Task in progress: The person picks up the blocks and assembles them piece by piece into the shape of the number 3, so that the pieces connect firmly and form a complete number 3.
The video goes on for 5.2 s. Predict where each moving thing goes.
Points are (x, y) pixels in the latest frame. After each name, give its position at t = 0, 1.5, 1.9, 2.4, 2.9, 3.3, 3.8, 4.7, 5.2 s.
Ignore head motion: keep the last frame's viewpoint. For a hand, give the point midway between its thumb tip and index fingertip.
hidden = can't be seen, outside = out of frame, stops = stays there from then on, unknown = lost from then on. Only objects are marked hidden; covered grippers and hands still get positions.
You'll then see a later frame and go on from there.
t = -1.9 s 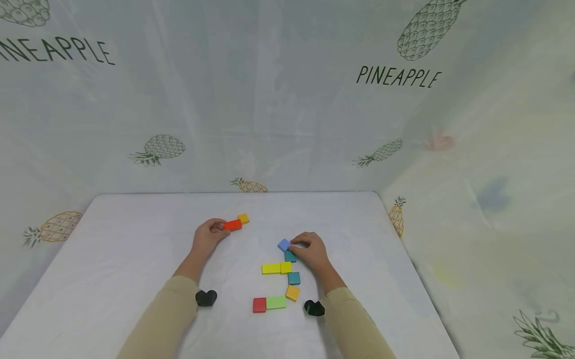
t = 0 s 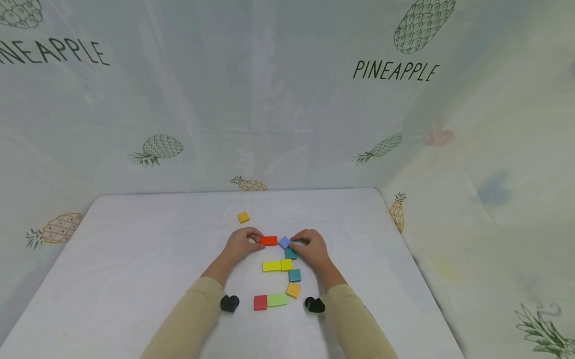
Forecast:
left hand: (263, 244) (262, 242) (262, 242) (262, 242) (263, 242) (263, 242) (256, 231) (241, 221) (240, 221)

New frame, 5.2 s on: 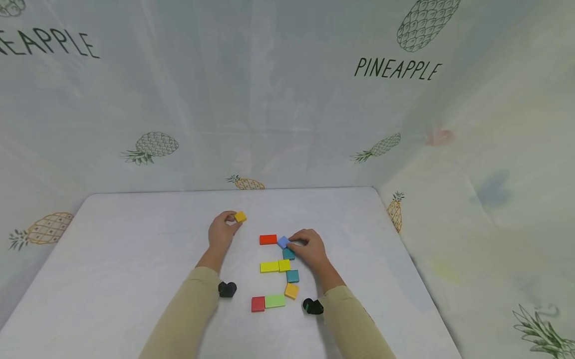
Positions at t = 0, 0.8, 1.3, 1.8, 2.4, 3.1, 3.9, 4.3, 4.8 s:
yellow-orange square block: (240, 216) (246, 224) (250, 233) (251, 237) stops
left hand: (237, 221) (243, 228) (247, 237) stops

